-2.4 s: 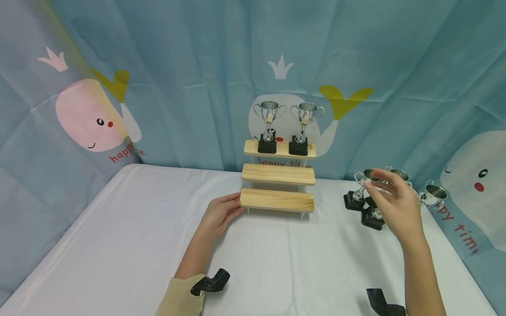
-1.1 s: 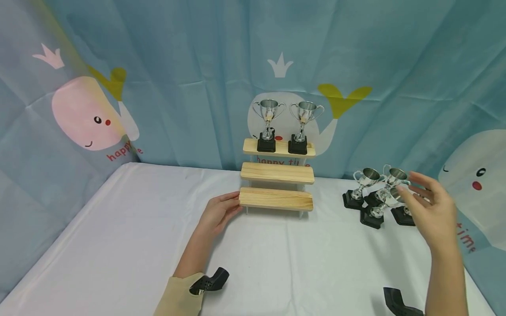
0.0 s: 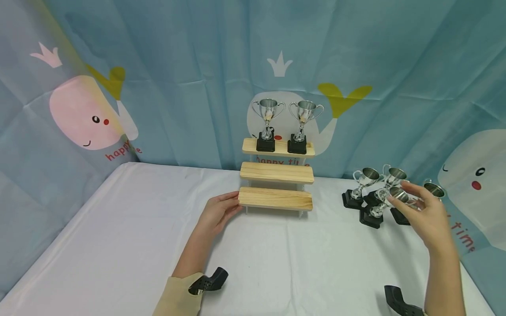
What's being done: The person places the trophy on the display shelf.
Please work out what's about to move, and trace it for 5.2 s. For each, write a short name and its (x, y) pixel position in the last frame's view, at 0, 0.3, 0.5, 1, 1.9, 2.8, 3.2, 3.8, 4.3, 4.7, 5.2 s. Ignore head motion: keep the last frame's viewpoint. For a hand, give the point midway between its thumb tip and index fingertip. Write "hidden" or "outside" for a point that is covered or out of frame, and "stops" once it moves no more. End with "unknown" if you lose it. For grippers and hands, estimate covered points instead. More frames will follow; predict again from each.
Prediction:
silver trophy with black base: (383, 205) (383, 205) (384, 206) (382, 206) (373, 204) (364, 203) (359, 201) (351, 202) (345, 203) (339, 202) (333, 195)
right hand: (396, 191) (393, 193) (391, 193) (388, 192) (378, 189) (369, 187) (363, 186) (355, 187) (345, 188) (339, 188) (333, 180)

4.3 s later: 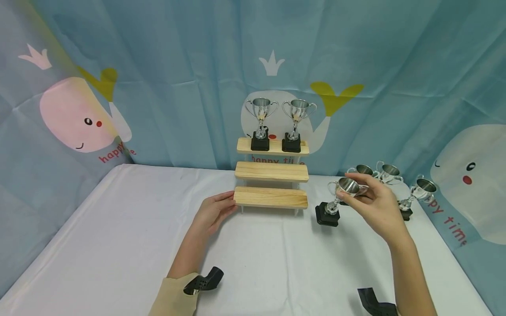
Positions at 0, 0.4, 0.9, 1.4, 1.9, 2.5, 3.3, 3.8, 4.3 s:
silver trophy with black base: (337, 201) (331, 200) (325, 193) (318, 188) (307, 179) (297, 171) (279, 160) (267, 156) (262, 152)
right hand: (339, 186) (333, 186) (326, 178) (317, 171) (306, 163) (294, 153) (274, 140) (261, 135) (255, 132)

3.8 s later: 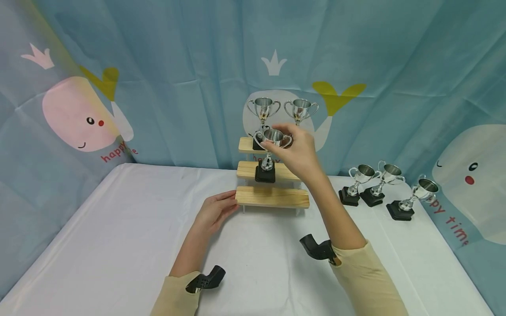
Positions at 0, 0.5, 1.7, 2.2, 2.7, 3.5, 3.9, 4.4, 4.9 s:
right hand: (262, 134) (257, 131) (252, 130) (262, 132) (273, 142) (297, 157) (312, 160) (327, 161) (346, 160)

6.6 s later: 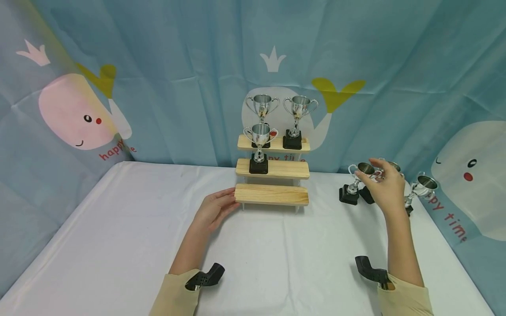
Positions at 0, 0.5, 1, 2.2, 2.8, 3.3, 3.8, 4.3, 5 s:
silver trophy with black base: (357, 183) (357, 183) (357, 183) (349, 180) (345, 179) (341, 178) (337, 172) (333, 163) (323, 155)
right hand: (363, 165) (361, 168) (362, 168) (353, 164) (347, 163) (345, 163) (341, 156) (336, 147) (323, 137)

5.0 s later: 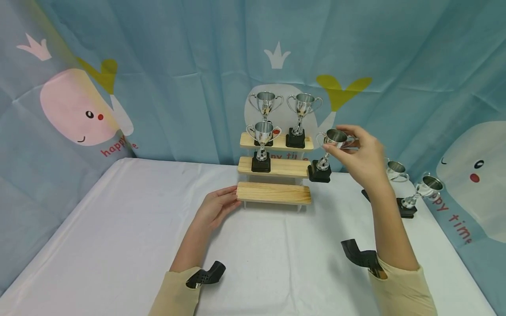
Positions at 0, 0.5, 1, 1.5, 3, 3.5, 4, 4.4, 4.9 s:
silver trophy with black base: (327, 154) (317, 151) (309, 148) (302, 147) stops
right hand: (327, 136) (315, 130) (307, 128) (301, 127) (302, 129) (315, 134) (334, 143) (351, 147) (371, 151)

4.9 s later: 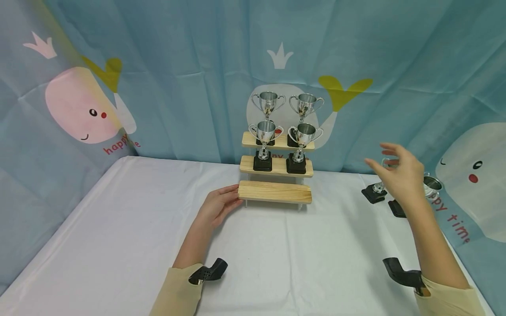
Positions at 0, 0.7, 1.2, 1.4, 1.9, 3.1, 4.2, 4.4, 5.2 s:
silver trophy with black base: (384, 183) (384, 183) (384, 183) (384, 183) (384, 183) (384, 181) (382, 180) (381, 179) (367, 175)
right hand: (372, 151) (393, 157) (401, 162) (401, 163) (398, 163) (393, 165) (390, 163) (388, 162) (371, 158)

